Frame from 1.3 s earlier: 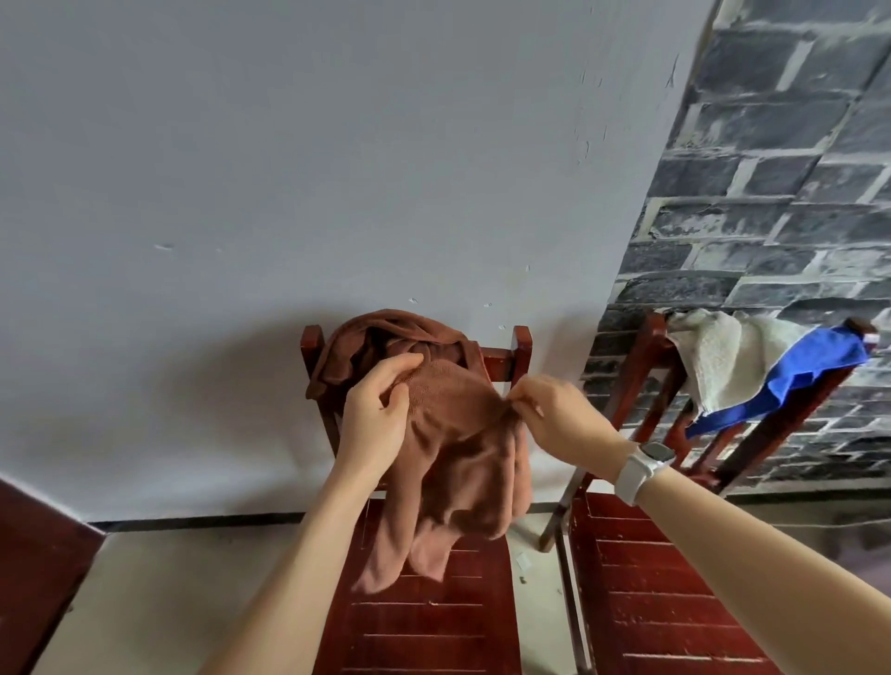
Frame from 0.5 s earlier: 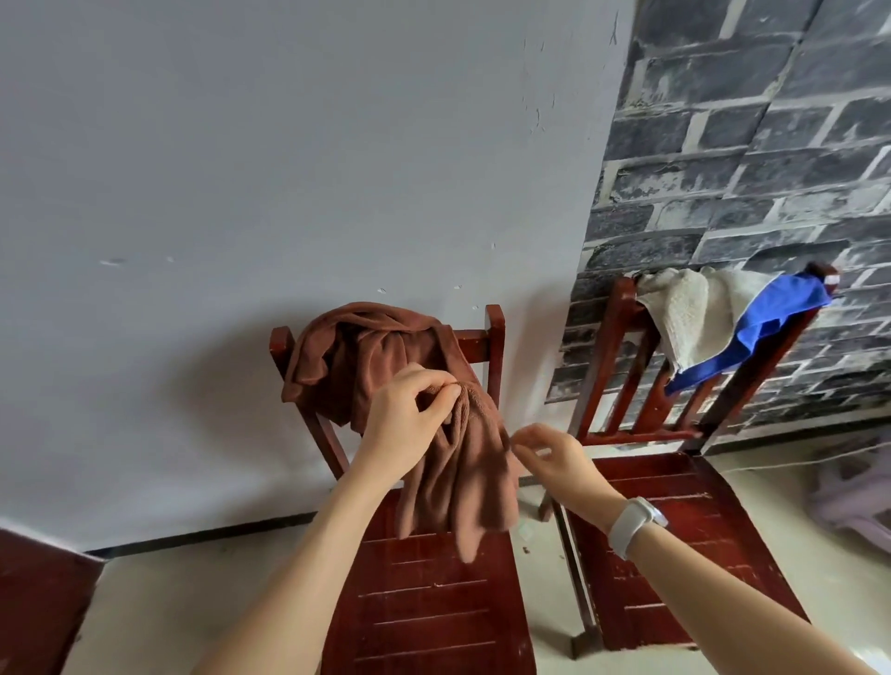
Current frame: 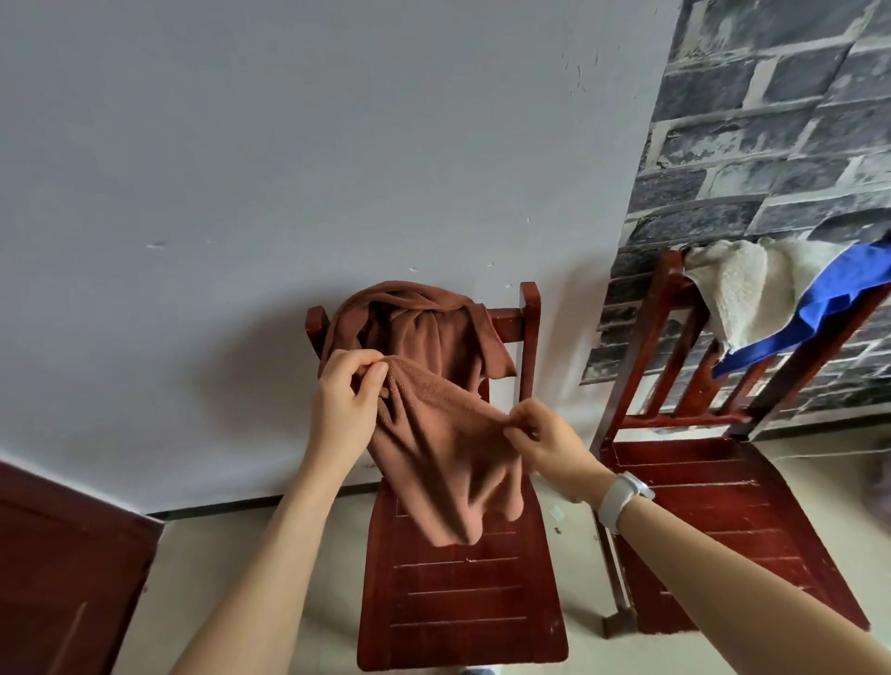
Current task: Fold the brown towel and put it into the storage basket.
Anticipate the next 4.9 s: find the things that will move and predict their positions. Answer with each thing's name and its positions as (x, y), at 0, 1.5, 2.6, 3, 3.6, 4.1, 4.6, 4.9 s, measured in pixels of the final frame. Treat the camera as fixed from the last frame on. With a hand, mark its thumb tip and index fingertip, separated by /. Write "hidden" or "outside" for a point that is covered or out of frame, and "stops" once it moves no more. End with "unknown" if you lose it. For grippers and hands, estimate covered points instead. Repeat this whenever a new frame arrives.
brown towel: (443, 448) (461, 452) (460, 493) (453, 475) (497, 526) (502, 586) (465, 610) (448, 541)
left hand: (378, 365)/(385, 359) (347, 383)/(355, 373) (350, 441)/(357, 429) (335, 441)/(342, 431) (365, 489)/(376, 481) (376, 620)/(376, 606) (352, 557)/(351, 553) (364, 495)/(360, 493)
right hand: (506, 428)/(502, 424) (550, 395)/(539, 382) (591, 438)/(584, 438) (582, 416)/(572, 417) (610, 472)/(607, 470) (637, 581)/(622, 583) (586, 541)/(581, 536) (541, 480)/(540, 476)

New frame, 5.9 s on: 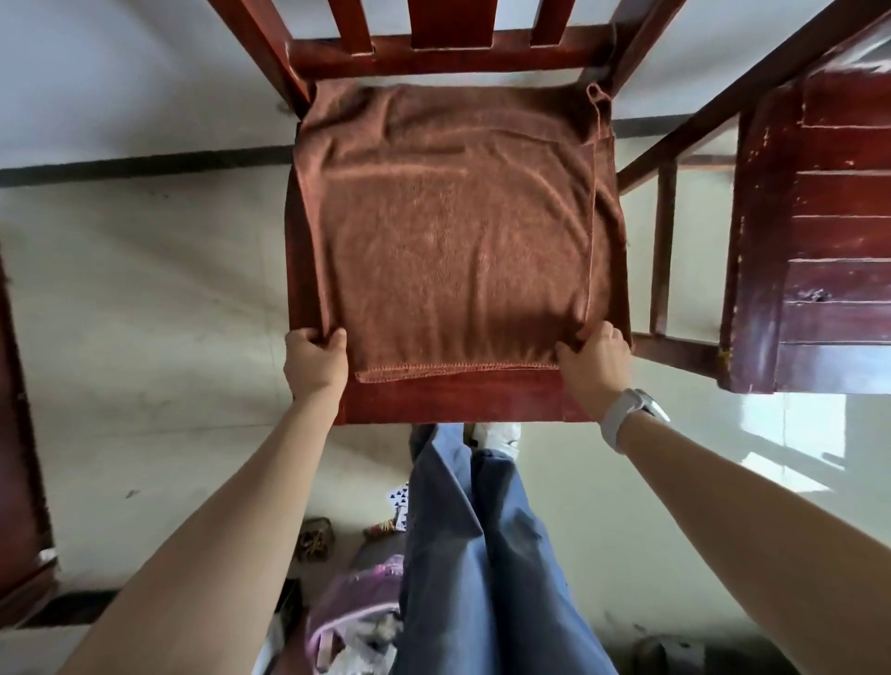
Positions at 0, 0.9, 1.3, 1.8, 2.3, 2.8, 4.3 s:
brown towel: (459, 234) (463, 227) (468, 233) (471, 225) (523, 260) (607, 455) (480, 369)
left hand: (336, 329)/(317, 334) (299, 316)/(312, 318) (346, 359)/(347, 361) (342, 349)/(343, 353) (74, 222)/(51, 221) (89, 408)/(92, 335) (226, 280)/(224, 263)
right hand: (562, 344)/(582, 337) (617, 288)/(621, 292) (620, 335)/(614, 344) (642, 323)/(636, 330) outside outside (794, 236)/(764, 233)

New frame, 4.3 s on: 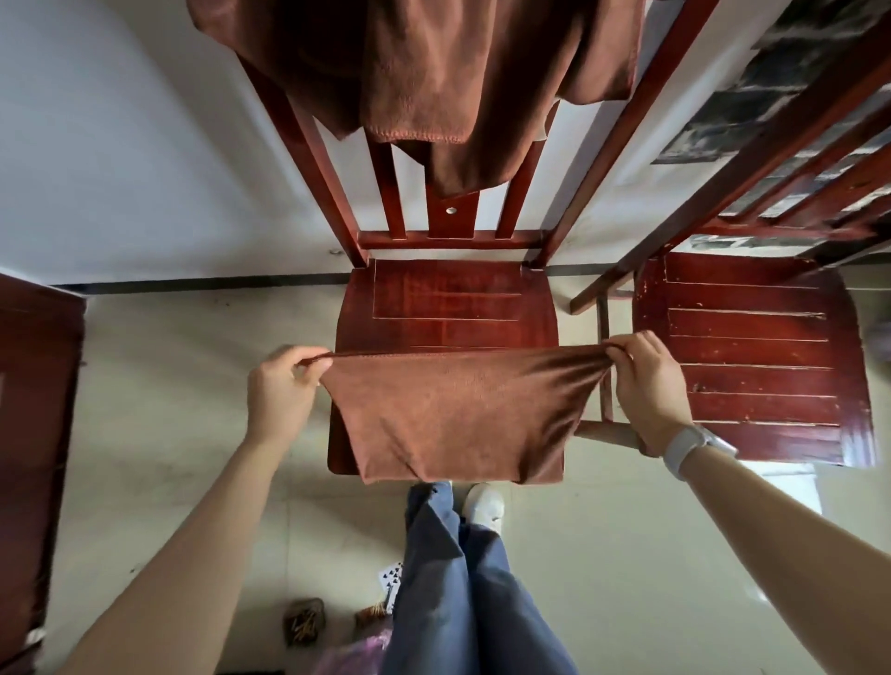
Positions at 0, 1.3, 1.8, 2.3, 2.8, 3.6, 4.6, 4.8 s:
brown towel: (462, 413) (459, 390) (465, 397) (463, 396) (461, 396) (462, 398) (458, 404) (460, 406)
left hand: (325, 361)/(324, 352) (347, 412)/(345, 407) (364, 465)/(364, 460) (354, 442)/(352, 444) (350, 442)/(348, 445) (367, 443)/(363, 442) (358, 374)/(349, 376) (359, 352)/(353, 355)
right hand: (617, 346)/(606, 345) (577, 392)/(573, 387) (573, 446)/(570, 441) (560, 430)/(562, 431) (560, 438)/(560, 442) (560, 442)/(561, 441) (560, 371)/(564, 372) (555, 351)/(560, 355)

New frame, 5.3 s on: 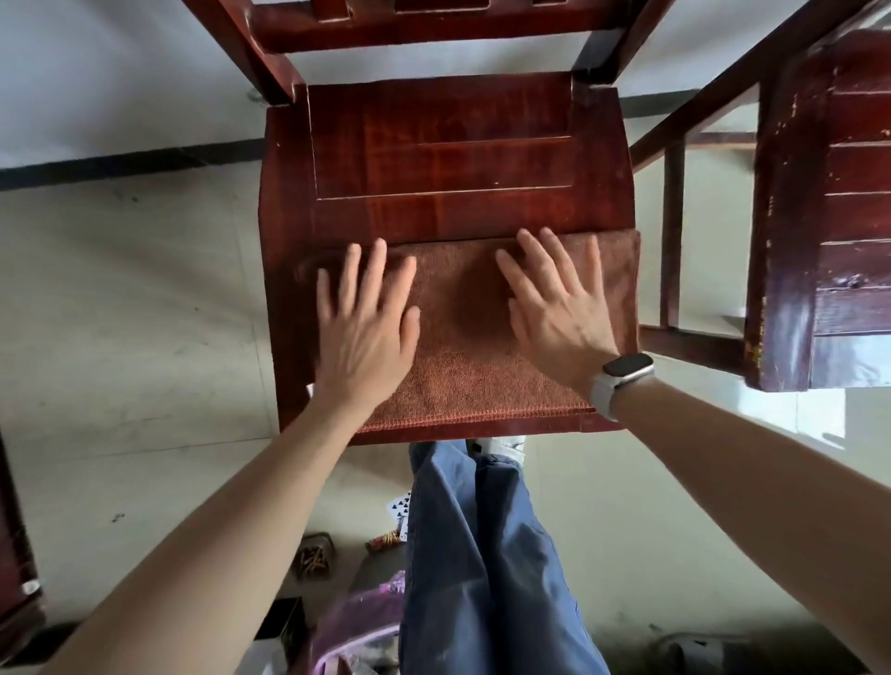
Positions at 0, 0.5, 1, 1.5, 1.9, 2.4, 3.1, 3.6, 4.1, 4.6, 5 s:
brown towel: (471, 331) (476, 328) (473, 327) (474, 330) (373, 353) (386, 338) (378, 347) (393, 337) (398, 334) (399, 340) (433, 330)
left hand: (410, 305)/(405, 258) (382, 330)/(347, 278) (380, 393)/(354, 346) (374, 390)/(356, 344) (275, 371)/(328, 357) (332, 390)/(335, 384) (303, 410)/(307, 414) (369, 354)/(345, 300) (364, 328)/(357, 272) (387, 275)/(379, 231) (361, 300)/(350, 295)
right hand: (516, 300)/(504, 252) (611, 325)/(635, 273) (634, 352)/(631, 344) (637, 346)/(636, 343) (391, 376)/(384, 374) (370, 258)/(371, 229) (337, 262)/(346, 240) (425, 369)/(411, 311) (436, 445)/(401, 394) (456, 387)/(486, 369) (521, 287)/(544, 272)

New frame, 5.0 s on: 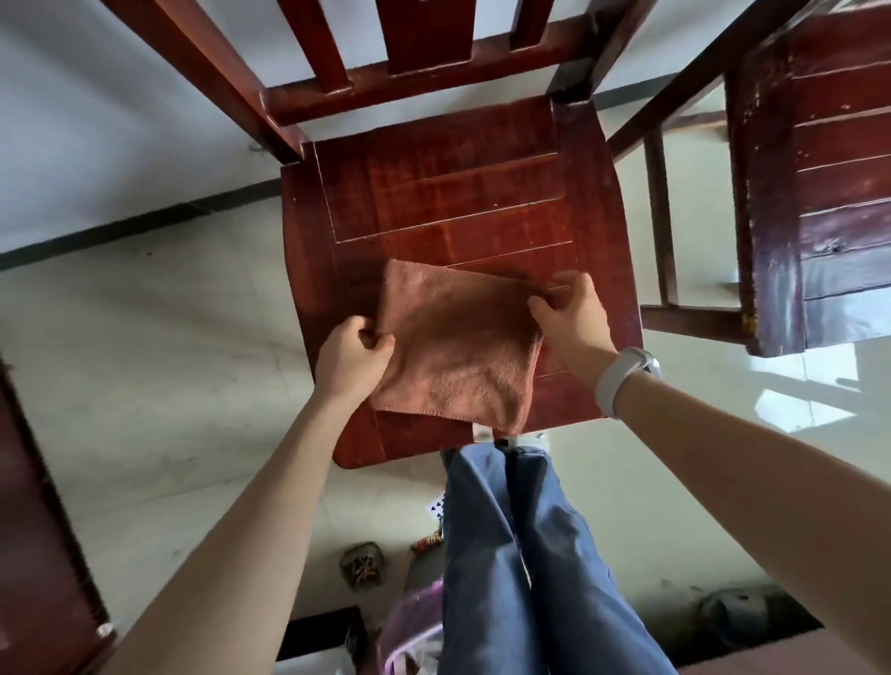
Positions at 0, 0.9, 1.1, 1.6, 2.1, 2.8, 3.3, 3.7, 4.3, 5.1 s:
brown towel: (457, 345) outside outside hidden hidden hidden outside outside hidden hidden
left hand: (389, 328)/(376, 324) (794, 382)/(744, 332) outside outside unknown
right hand: (530, 296)/(549, 279) outside outside outside unknown

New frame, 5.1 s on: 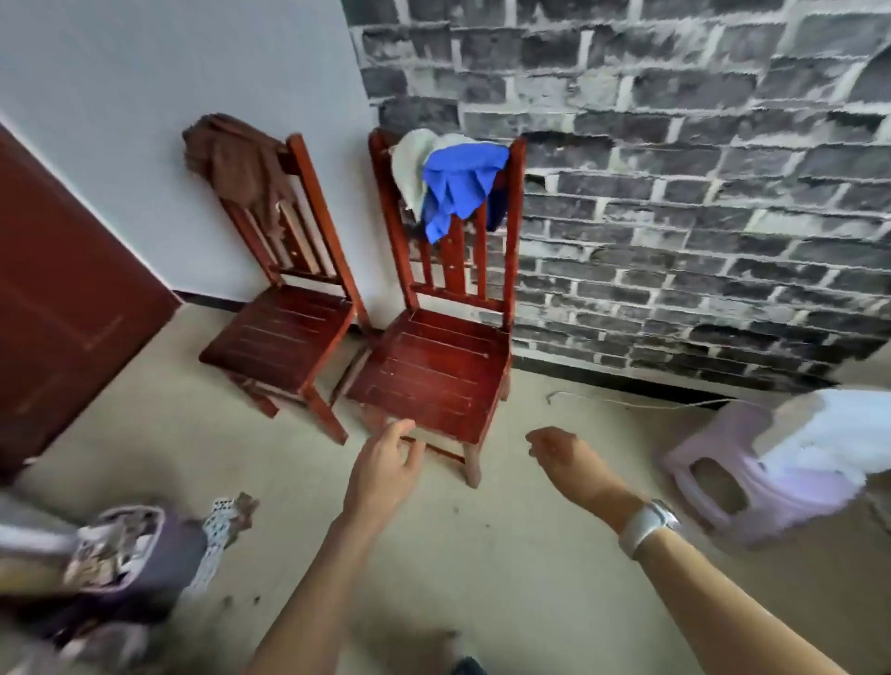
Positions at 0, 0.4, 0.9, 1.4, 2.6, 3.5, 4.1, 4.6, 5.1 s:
brown towel: (239, 167) (239, 167) (239, 167) (212, 144) (192, 147) (172, 168) (177, 176) (195, 191) (192, 187)
left hand: (417, 439)/(413, 420) (234, 374)/(238, 367) (167, 193)/(171, 191) (170, 140)/(175, 129) (207, 123)/(214, 116) (201, 126)/(204, 131) (178, 167)/(184, 175) (182, 171)/(182, 152) (177, 177)/(188, 158)
right hand: (535, 439)/(529, 449) (306, 353)/(304, 364) (241, 194)/(241, 194) (252, 138)/(255, 128) (263, 160)/(255, 163) (224, 234)/(244, 231) (252, 196)/(261, 183) (308, 226)/(313, 234) (301, 217)/(312, 212)

